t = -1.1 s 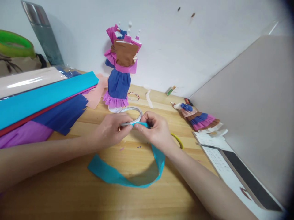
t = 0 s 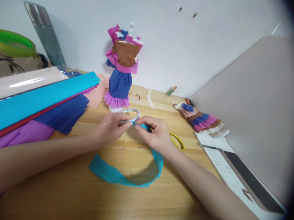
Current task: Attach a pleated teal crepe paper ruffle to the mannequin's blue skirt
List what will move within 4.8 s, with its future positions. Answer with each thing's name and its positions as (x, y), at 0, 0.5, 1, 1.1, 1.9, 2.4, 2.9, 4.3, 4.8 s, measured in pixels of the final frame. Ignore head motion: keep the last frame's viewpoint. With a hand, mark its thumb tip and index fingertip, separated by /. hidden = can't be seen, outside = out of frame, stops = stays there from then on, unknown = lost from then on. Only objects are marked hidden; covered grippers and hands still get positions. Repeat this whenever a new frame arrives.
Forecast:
left hand: (130, 121)/(127, 129) (131, 122)/(127, 129) (131, 123)/(126, 130) (130, 122)/(126, 129) (131, 122)/(126, 130) (130, 125)/(124, 133) (129, 124)/(129, 128) (128, 119)/(121, 128) (129, 125)/(129, 130)
right hand: (136, 126)/(133, 129) (137, 123)/(140, 127) (137, 123)/(142, 127) (139, 123)/(142, 125) (136, 126)/(136, 129) (138, 124)/(141, 128) (135, 126)/(133, 126) (136, 121)/(136, 123) (135, 127)/(131, 126)

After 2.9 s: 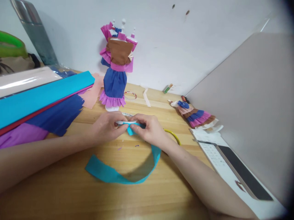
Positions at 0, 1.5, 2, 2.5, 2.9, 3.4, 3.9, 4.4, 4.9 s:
teal crepe paper strip: (156, 158) (155, 157) (155, 157) (153, 161) (152, 156) (150, 155) (152, 154) stops
left hand: (125, 123)/(126, 128) (124, 118)/(116, 127) (125, 124)/(125, 129) (125, 122)/(122, 129) (126, 121)/(123, 128) (127, 121)/(125, 127) (127, 123)/(122, 131) (125, 123)/(125, 128) (126, 123)/(122, 129)
right hand: (131, 125)/(129, 125) (132, 120)/(132, 122) (131, 126)/(128, 125) (132, 122)/(134, 114) (133, 122)/(134, 125) (133, 123)/(131, 126) (133, 123)/(138, 126) (136, 122)/(139, 125) (134, 126)/(134, 128)

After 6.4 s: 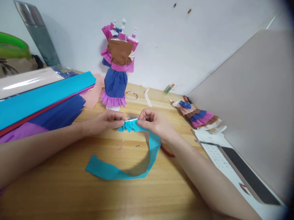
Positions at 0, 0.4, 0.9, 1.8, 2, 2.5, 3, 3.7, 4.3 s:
teal crepe paper strip: (154, 151) (153, 151) (154, 152) (156, 152) (156, 152) (153, 153) (151, 153) (152, 152) (161, 148)
thin white tape roll: (131, 119) (131, 119) (131, 118) (131, 118) (132, 119) (132, 119) (132, 118) (131, 119) (136, 111)
left hand: (127, 124)/(124, 130) (128, 124)/(125, 129) (128, 125)/(125, 130) (128, 126)/(126, 130) (128, 127)/(126, 131) (128, 126)/(125, 132) (127, 125)/(124, 131) (126, 127)/(125, 132) (122, 106)/(119, 103)
right hand: (135, 123)/(141, 122) (138, 123)/(141, 124) (136, 125)/(137, 126) (136, 124)/(140, 124) (136, 124)/(141, 124) (136, 126)/(140, 125) (136, 127)/(136, 127) (136, 126)/(142, 124) (142, 119)/(144, 115)

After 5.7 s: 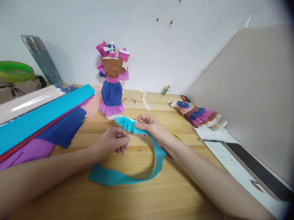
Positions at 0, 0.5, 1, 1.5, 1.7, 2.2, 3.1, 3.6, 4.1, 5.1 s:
teal crepe paper strip: (159, 155) (161, 153) (159, 155) (157, 160) (156, 161) (154, 167) (147, 162) (146, 162) (146, 160) (148, 157)
thin white tape roll: (130, 119) (131, 117) (131, 118) (129, 124) (127, 125) (129, 125) (125, 124) stops
left hand: (134, 139)/(126, 145) (123, 116)/(118, 125) (128, 123)/(121, 133) (130, 128)/(128, 125) (130, 132)/(125, 140) (127, 130)/(122, 139) (126, 130)/(121, 139) (126, 131)/(122, 139) (127, 131)/(120, 140) (126, 132)/(123, 139)
right hand: (130, 126)/(135, 125) (133, 123)/(136, 123) (132, 124)/(135, 123) (132, 131)/(132, 131) (131, 133)/(130, 134) (130, 129)/(130, 118) (132, 132)/(132, 134) (131, 132)/(133, 134) (131, 132)/(136, 132) (135, 132)/(138, 131)

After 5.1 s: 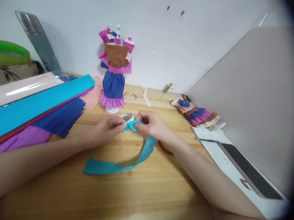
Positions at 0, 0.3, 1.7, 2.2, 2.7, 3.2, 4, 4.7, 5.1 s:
teal crepe paper strip: (146, 151) (146, 149) (148, 149) (158, 144) (153, 149) (151, 149) (150, 149) (148, 149) (146, 151)
thin white tape roll: (126, 118) (126, 118) (128, 124) (138, 107) (130, 110) (129, 112) (130, 111) (129, 113) (128, 123)
right hand: (134, 126)/(138, 126) (133, 124)/(137, 125) (131, 128)/(128, 127) (144, 117)/(142, 119) (134, 118)/(129, 120) (134, 119)/(129, 123) (131, 118)/(130, 121) (131, 120)/(130, 123) (131, 128)/(125, 127)

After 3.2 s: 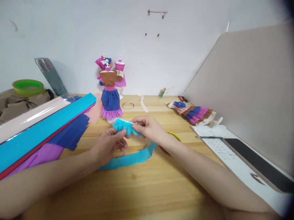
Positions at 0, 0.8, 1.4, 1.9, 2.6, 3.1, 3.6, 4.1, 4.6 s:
teal crepe paper strip: (148, 151) (148, 151) (148, 152) (145, 154) (142, 152) (141, 149) (142, 148) (140, 150) (140, 151)
thin white tape roll: (126, 121) (127, 120) (127, 122) (127, 130) (125, 126) (125, 125) (125, 124) (124, 124) (123, 125)
left hand: (131, 129)/(126, 134) (124, 125)/(126, 133) (125, 131)/(124, 142) (127, 133)/(119, 141) (124, 129)/(117, 137) stops
right hand: (131, 126)/(128, 130) (129, 126)/(129, 129) (130, 128)/(129, 130) (130, 135)/(125, 135) (130, 128)/(130, 124) (130, 130)/(132, 131) (130, 130)/(130, 131) (129, 131)/(128, 132) (128, 133)/(128, 134)

